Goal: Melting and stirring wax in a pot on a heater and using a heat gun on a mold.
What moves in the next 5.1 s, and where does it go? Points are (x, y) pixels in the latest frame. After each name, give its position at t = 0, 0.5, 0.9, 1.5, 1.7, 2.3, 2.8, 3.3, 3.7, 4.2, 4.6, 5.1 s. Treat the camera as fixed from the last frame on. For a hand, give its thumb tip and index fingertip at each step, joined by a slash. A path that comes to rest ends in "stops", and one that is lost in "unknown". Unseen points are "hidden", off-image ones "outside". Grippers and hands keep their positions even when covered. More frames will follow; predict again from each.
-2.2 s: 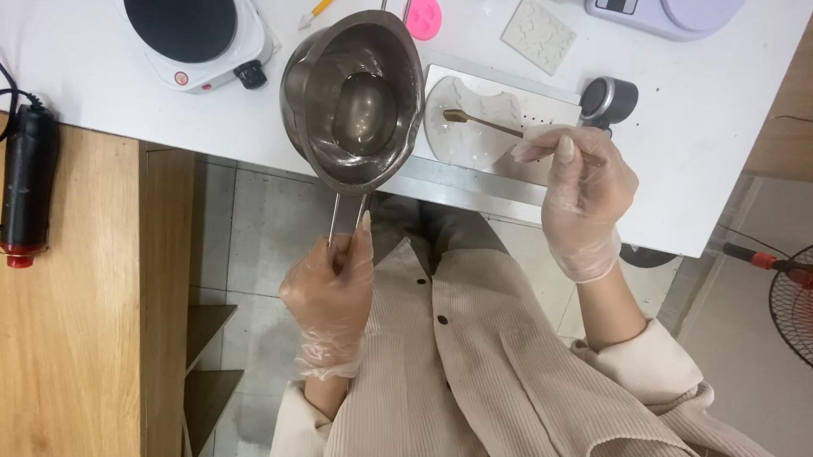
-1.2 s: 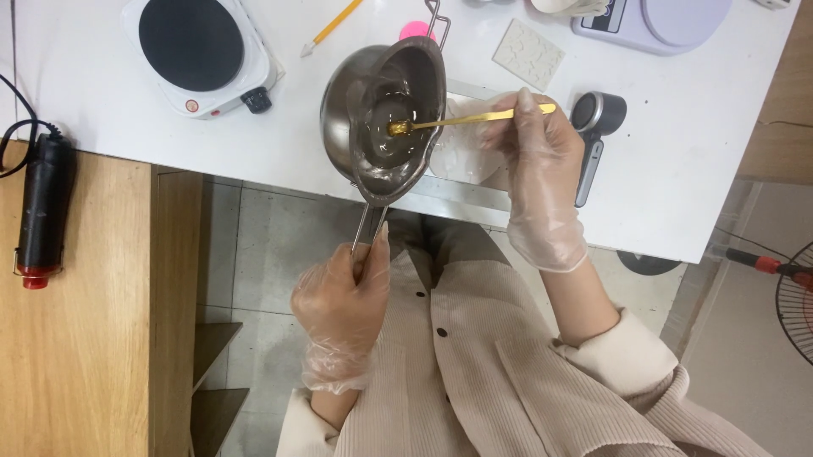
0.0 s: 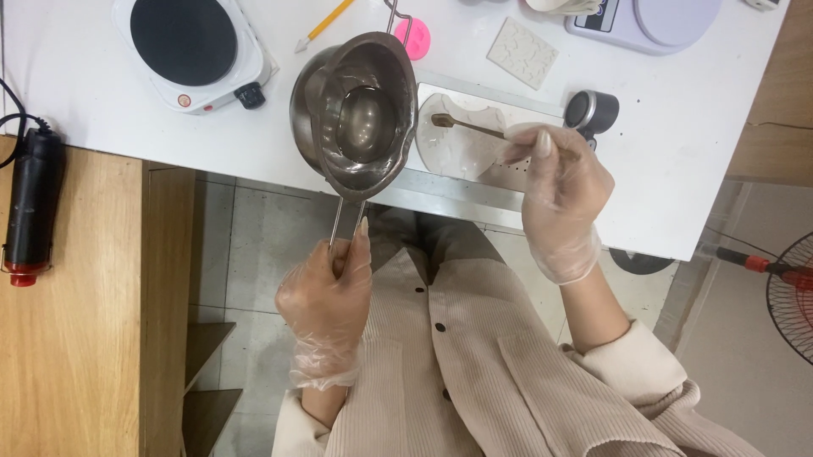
stainless steel melting pot: (357, 119) (376, 117) (385, 113) (348, 123) (350, 125) (350, 126) (349, 128) (351, 127) (349, 128) stops
long gold spoon: (500, 135) (502, 122) (490, 123) (516, 136) (504, 151) (482, 158) (478, 162) (467, 158) (488, 136) (503, 134) (514, 121) (504, 130)
left hand: (361, 232)/(351, 260) (378, 228)/(363, 263) (383, 230)/(370, 264) (358, 239)/(346, 266) stops
right hand: (537, 136)/(528, 133) (560, 112)/(532, 116) (549, 101)/(514, 117) (564, 138)/(549, 134) (537, 154)/(531, 153) (498, 157)/(503, 164) (484, 161)/(495, 168) (457, 156)/(476, 154) (494, 121)/(508, 133) (516, 117)/(523, 136) (543, 107)/(535, 121) (526, 122)/(528, 134)

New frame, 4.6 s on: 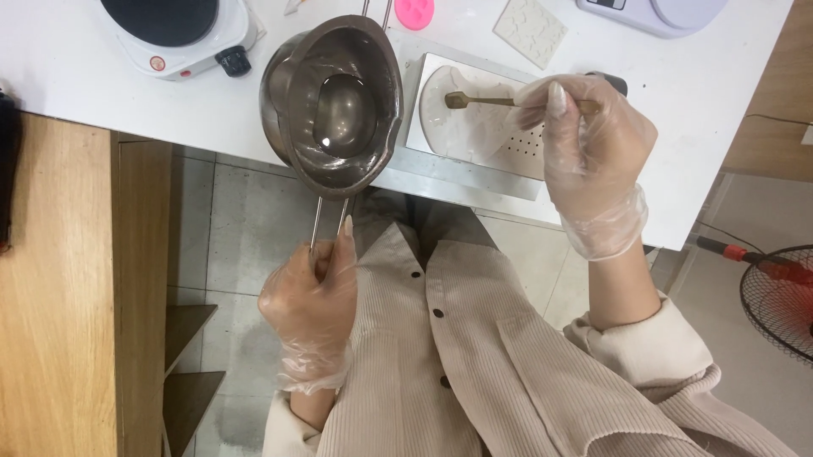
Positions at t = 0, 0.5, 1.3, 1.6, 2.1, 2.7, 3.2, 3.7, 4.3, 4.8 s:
long gold spoon: (516, 103) (505, 112) (494, 123) (491, 126) (508, 105) (508, 92) (507, 92) (510, 89) (504, 89) (509, 98)
right hand: (548, 87)/(538, 103) (528, 103)/(529, 118) (507, 115)/(513, 125) (503, 121)/(510, 126) (525, 96)/(530, 114) (541, 89)/(535, 97) (533, 87)/(531, 103) (536, 89)/(537, 97) (521, 92)/(524, 98) (526, 84)/(531, 100)

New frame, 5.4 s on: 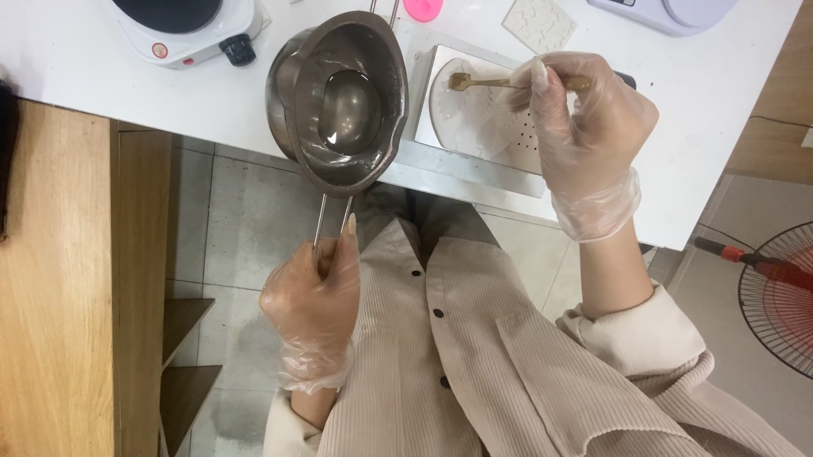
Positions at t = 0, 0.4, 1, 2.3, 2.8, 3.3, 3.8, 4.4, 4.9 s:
long gold spoon: (516, 83) (510, 85) (490, 88) (502, 75) (501, 76) (505, 75) (504, 82) (520, 76) (514, 84)
right hand: (540, 68)/(537, 84) (526, 75)/(532, 85) (493, 72)/(509, 81) (519, 56)/(524, 66) (513, 57)/(522, 58) (518, 60)/(526, 71) (522, 65)/(530, 78) (550, 73)/(553, 87) (538, 83)/(541, 90)

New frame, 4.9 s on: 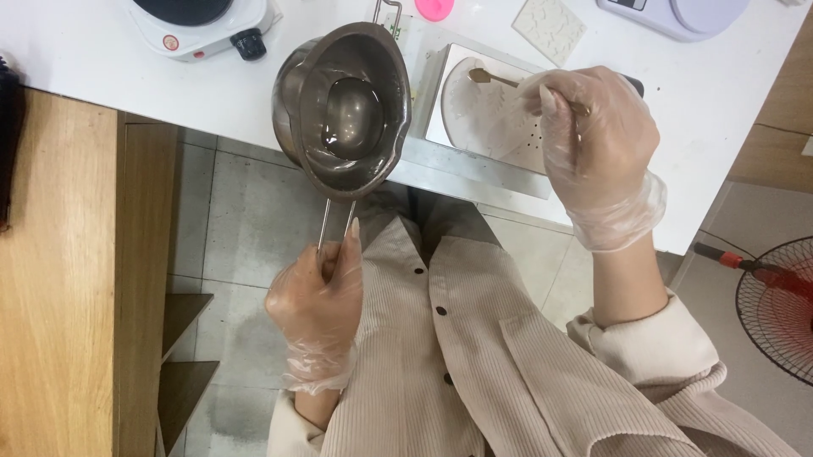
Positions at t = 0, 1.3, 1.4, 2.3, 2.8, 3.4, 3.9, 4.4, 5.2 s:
stainless steel melting pot: (344, 112) (348, 112) (349, 112) (348, 111) (348, 113) (345, 117) (344, 119) (343, 120) (344, 141)
long gold spoon: (523, 88) (521, 86) (518, 86) (514, 84) (523, 89) (517, 84) (518, 87) (544, 89) (501, 111)
left hand: (353, 234)/(340, 261) (355, 233)/(342, 261) (356, 233)/(342, 262) (354, 233)/(341, 263) (355, 236)/(343, 265) (353, 237)/(340, 269) (351, 239)/(341, 265) (350, 241)/(339, 263) (354, 253)/(344, 276)
right hand: (547, 86)/(550, 94) (541, 78)/(540, 85) (536, 80)/(535, 86) (527, 77)/(525, 82) (543, 90)/(545, 96) (533, 74)/(535, 82) (528, 84)/(538, 86) (577, 82)/(564, 88) (511, 105)/(518, 111)

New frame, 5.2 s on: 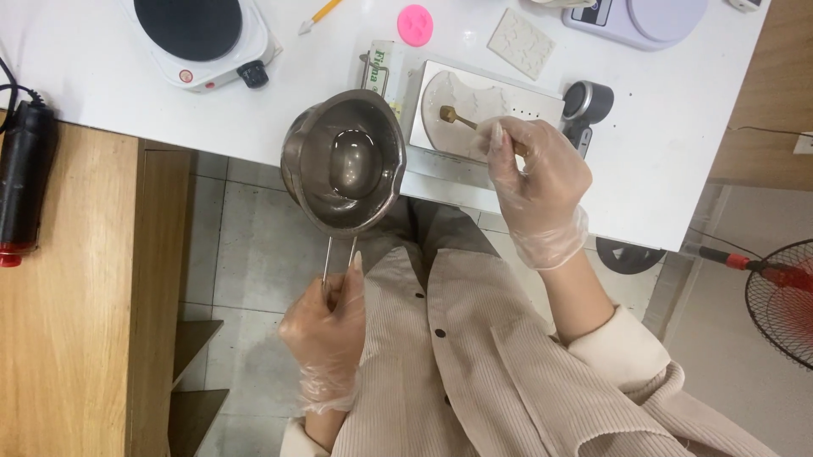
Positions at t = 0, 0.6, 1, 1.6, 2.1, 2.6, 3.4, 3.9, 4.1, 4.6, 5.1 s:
long gold spoon: (483, 129) (477, 131) (476, 131) (482, 131) (478, 132) (500, 124) (478, 135) (479, 142) stops
right hand: (491, 124)/(498, 129) (481, 126)/(487, 127) (479, 128)/(489, 128) (485, 123)/(493, 126) (482, 125)/(489, 128) (522, 111)/(519, 121) (479, 138)/(493, 139) (480, 148)/(495, 147) (481, 150)/(496, 150) (487, 144)/(500, 142) (487, 141)/(495, 145)

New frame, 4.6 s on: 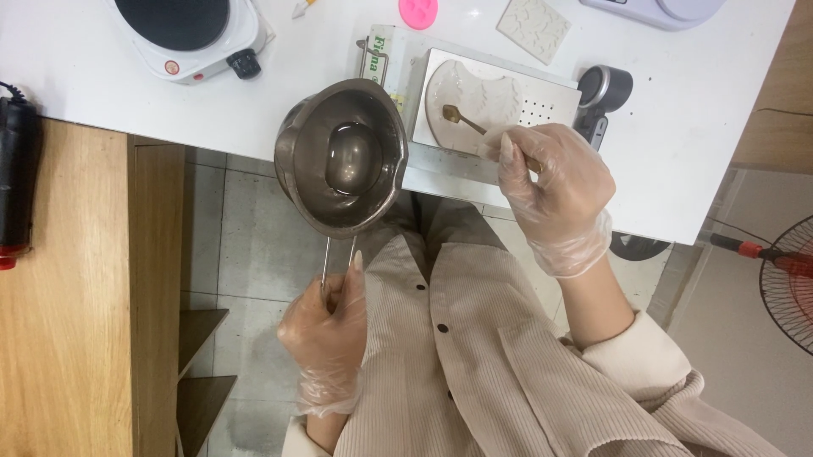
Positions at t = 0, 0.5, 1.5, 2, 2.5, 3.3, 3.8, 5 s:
stainless steel melting pot: (342, 160) (343, 160) (348, 156) (371, 190) (380, 202) (385, 170) (360, 134) (359, 132)
long gold spoon: (489, 135) (485, 136) (556, 125) (462, 213) (473, 209) (456, 167) (512, 134) (520, 158)
left hand: (357, 266)/(348, 292) (358, 264)/(348, 292) (360, 268)/(349, 296) (367, 298)/(352, 319) (377, 315)/(359, 335) (385, 282)/(369, 301) (367, 252)/(356, 279) (365, 248)/(354, 273)
right hand: (493, 138)/(507, 136) (493, 135)/(502, 139) (614, 130)/(592, 122) (530, 224)/(492, 212) (526, 202)/(491, 202) (506, 140)/(474, 156) (577, 110)/(535, 135) (558, 164)/(545, 162)

